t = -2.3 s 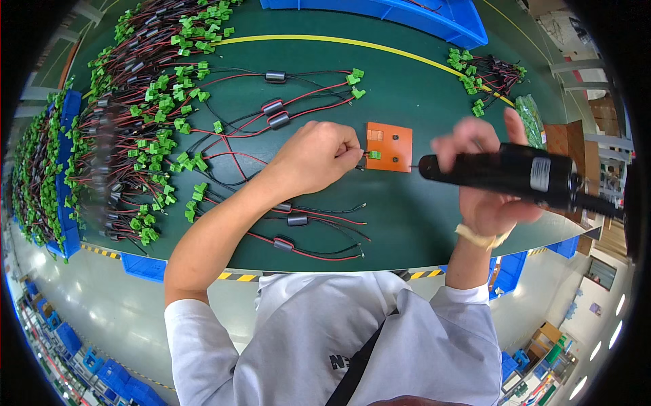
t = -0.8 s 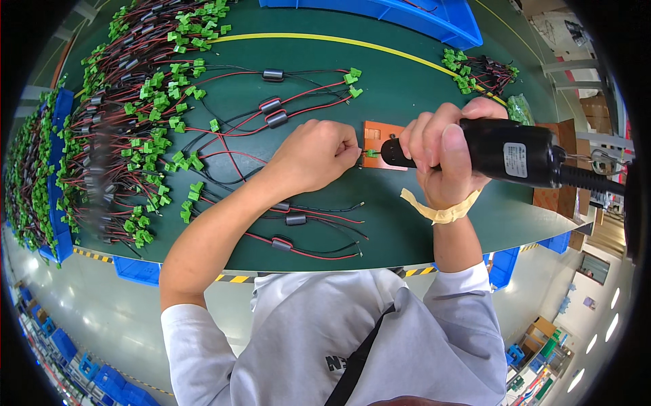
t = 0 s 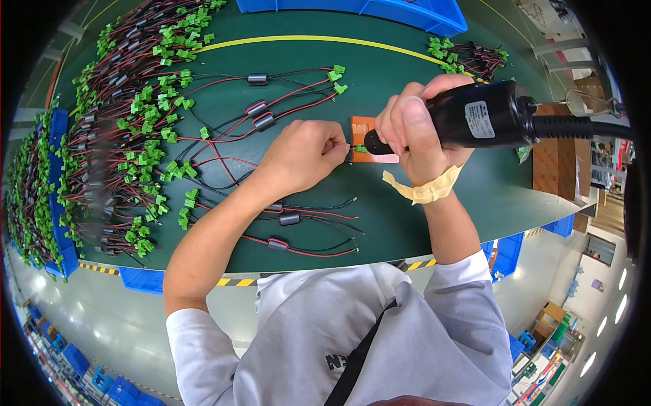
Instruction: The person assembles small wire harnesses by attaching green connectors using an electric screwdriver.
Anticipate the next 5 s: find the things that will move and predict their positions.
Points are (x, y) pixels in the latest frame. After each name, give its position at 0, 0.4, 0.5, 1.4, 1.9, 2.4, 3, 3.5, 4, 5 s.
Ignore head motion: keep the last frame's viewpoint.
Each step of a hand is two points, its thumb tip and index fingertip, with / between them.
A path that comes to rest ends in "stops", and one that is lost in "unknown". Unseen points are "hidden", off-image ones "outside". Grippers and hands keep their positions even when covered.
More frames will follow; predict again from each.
black electric screwdriver: (458, 118) (483, 109) (486, 188) stops
red-black wire harness with ferrite core: (234, 181) (274, 156) (270, 131) (268, 124) stops
red-black wire harness with ferrite core: (274, 208) (274, 208) (274, 208) (332, 191) (300, 157) (297, 158) (297, 160) (297, 159) (302, 164) (293, 162)
small green connector: (360, 149) (358, 145) (355, 123) (345, 91) stops
small green connector: hidden (446, 150) (446, 150) (440, 101) (383, 120) (369, 134) (367, 137) (368, 139) (375, 133) (369, 140)
left hand: (344, 149)/(335, 148) (270, 170)/(284, 146) (260, 151)/(273, 129) (314, 196)/(329, 180) (323, 156)/(328, 148) (333, 155)/(334, 148) (343, 155)/(339, 153) (342, 154)/(338, 146) (345, 160)/(347, 159) (336, 156)/(335, 149)
right hand: (404, 100)/(424, 84) (461, 129)/(491, 79) (464, 127)/(471, 102) (444, 91)/(435, 85) (382, 127)/(375, 108) (369, 139)/(366, 126) (360, 145)/(362, 131) (362, 146)/(367, 133) (369, 139)/(366, 123) (372, 147)/(365, 130)

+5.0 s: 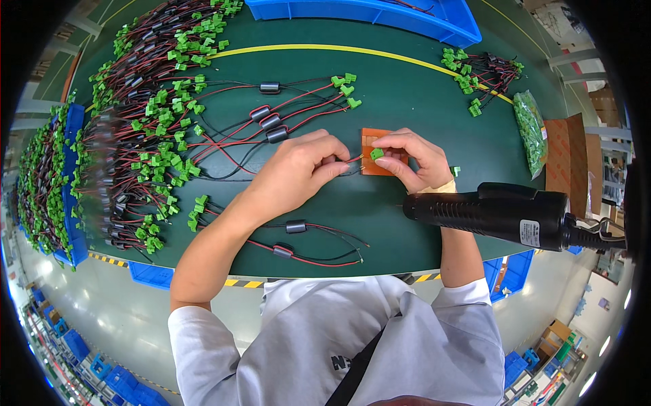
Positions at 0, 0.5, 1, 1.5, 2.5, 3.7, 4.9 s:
black electric screwdriver: (490, 213) (490, 213) (490, 213) (490, 213) (493, 178) (467, 157) (484, 177)
red-black wire harness with ferrite core: (300, 173) (300, 174) (301, 175) (301, 175) (309, 169) (310, 168) (269, 148)
small green connector: (377, 153) (372, 155) (368, 155) (365, 160) (349, 111) stops
left hand: (344, 168)/(344, 161) (342, 163)/(342, 157) (346, 163)/(344, 159) (349, 164)/(345, 163) (355, 160)/(347, 162) (356, 160)/(349, 161) (326, 209)/(341, 193)
right hand: (381, 160)/(374, 143) (378, 160)/(372, 144) (374, 160)/(370, 146) (372, 164)/(371, 154) (453, 161)/(490, 125) (433, 139)/(446, 119) (473, 152)/(485, 128)

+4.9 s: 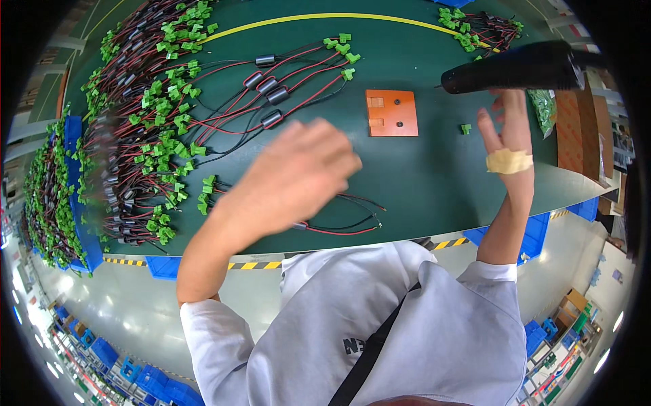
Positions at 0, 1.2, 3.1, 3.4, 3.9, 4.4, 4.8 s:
black electric screwdriver: (514, 69) (514, 69) (514, 69) (514, 69) (514, 69) (519, 130) (496, 116)
small green connector: (466, 129) hidden (379, 112) (379, 116) (373, 125) (378, 124) (378, 124)
left hand: (336, 178)/(350, 160) (352, 115)/(348, 112) (354, 125)/(352, 125) stops
right hand: (482, 109)/(491, 84) (373, 126)/(372, 114) (384, 118)/(376, 102) (387, 120)/(376, 107) (385, 129)/(378, 117) (526, 149)/(516, 62) (459, 87)/(488, 63)

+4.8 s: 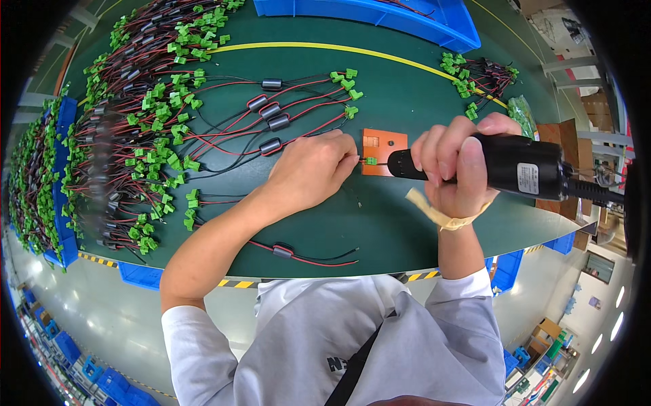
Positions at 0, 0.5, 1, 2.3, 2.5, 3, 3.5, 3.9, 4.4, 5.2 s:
black electric screwdriver: (484, 164) (465, 162) (463, 159) (492, 140) (495, 140) (480, 146) (417, 103) stops
clear bag of green connectors: (522, 116) (522, 116) (522, 116) (522, 116) (522, 116) (522, 116) (518, 120) (509, 169) (492, 189) (509, 192)
red-black wire harness with ferrite core: (302, 175) (306, 177) (307, 177) (293, 149) (267, 148) (278, 155) stops
small green connector: (371, 160) (371, 160) (371, 160) (373, 157) (357, 158) stops
left hand: (352, 159)/(346, 157) (351, 159)/(348, 156) (351, 160)/(349, 157) (330, 161)/(336, 141) (301, 170)/(311, 152) (287, 229)/(307, 208) (319, 232)/(345, 220) (411, 248)/(426, 236) (457, 197)/(451, 200) (457, 239)/(458, 230)
right hand: (459, 140)/(489, 121) (438, 134)/(471, 121) (429, 131)/(461, 117) (465, 115)/(477, 101) (482, 125)/(497, 107) (497, 171)/(471, 125) (514, 146)/(524, 130) (500, 172)/(515, 156) (472, 201)/(491, 183) (474, 183)/(497, 156)

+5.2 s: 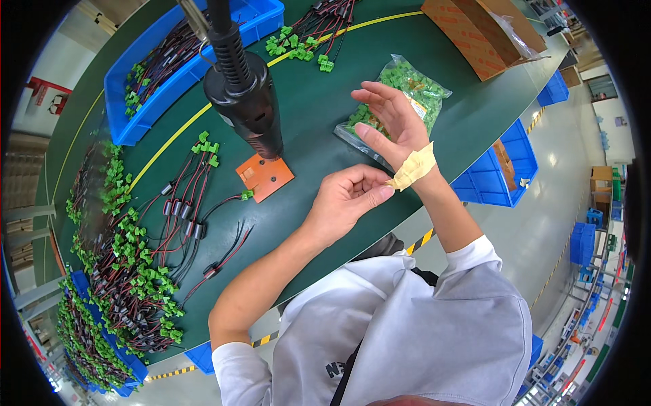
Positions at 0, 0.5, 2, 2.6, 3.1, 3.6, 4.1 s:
left hand: (390, 189)/(389, 179) (382, 181)/(373, 172) (366, 136)/(370, 148) (365, 147)/(364, 158) (368, 144)/(364, 157) (365, 149)/(366, 160) (365, 144)/(365, 158)
right hand: (357, 130)/(363, 83) (359, 129)/(356, 102) (380, 144)/(384, 139) (376, 156)/(381, 144) (377, 156)/(382, 144) (380, 153)/(384, 147) (382, 149)/(388, 146)

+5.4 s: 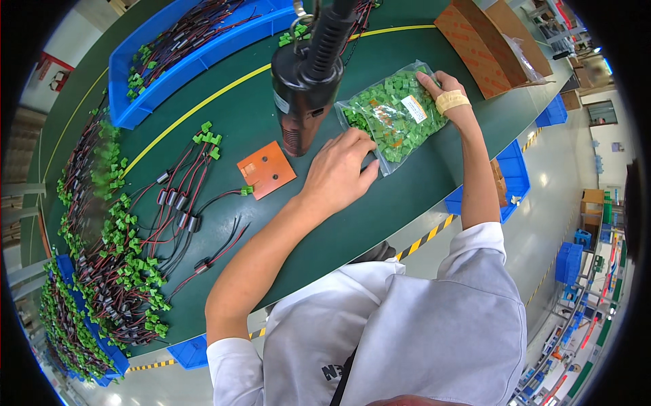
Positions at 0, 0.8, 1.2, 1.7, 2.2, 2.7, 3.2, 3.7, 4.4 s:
clear bag of green connectors: (395, 115) (380, 84) (380, 82) (385, 89) (384, 103) (395, 104) (409, 89) (411, 95) (411, 95)
red-black wire harness with ferrite core: (184, 220) (184, 220) (184, 220) (184, 220) (184, 220) (184, 220) (184, 220) (158, 177) (161, 176)
red-black wire harness with ferrite core: (191, 223) (191, 223) (191, 223) (191, 223) (191, 223) (191, 223) (191, 223) (166, 174) (170, 170)
red-black wire harness with ferrite core: (196, 225) (196, 225) (196, 225) (196, 225) (196, 225) (196, 225) (196, 225) (173, 173) (175, 170)
red-black wire harness with ferrite core: (202, 266) (202, 266) (202, 266) (202, 266) (202, 266) (202, 266) (193, 257) (180, 223) (202, 242)
red-black wire harness with ferrite core: (163, 178) (163, 178) (163, 178) (163, 178) (163, 178) (163, 178) (163, 178) (137, 161) (137, 160)
red-black wire harness with ferrite core: (163, 196) (163, 196) (163, 196) (163, 196) (163, 196) (163, 196) (163, 196) (138, 175) (138, 175)
red-black wire harness with ferrite core: (172, 198) (172, 198) (172, 198) (172, 198) (172, 198) (172, 198) (172, 198) (145, 167) (146, 165)
small green connector: (247, 190) (247, 190) (247, 190) (247, 190) (247, 190) (247, 190) (247, 190) (215, 131) (193, 112)
left hand: (373, 162)/(370, 149) (361, 131)/(359, 126) (345, 114)/(348, 127) (351, 140)/(347, 124) (356, 210)/(361, 197) (249, 237)/(241, 225) (232, 223)/(223, 219) (212, 188)/(210, 183) (240, 194)/(241, 187)
right hand: (416, 74)/(431, 83) (400, 27)/(410, 28) (400, 14)/(411, 19) (407, 32)/(413, 34) (376, 81)/(387, 61) (344, 125)/(341, 118) (360, 97)/(361, 94) (313, 60)/(307, 47) (268, 149)/(259, 142)

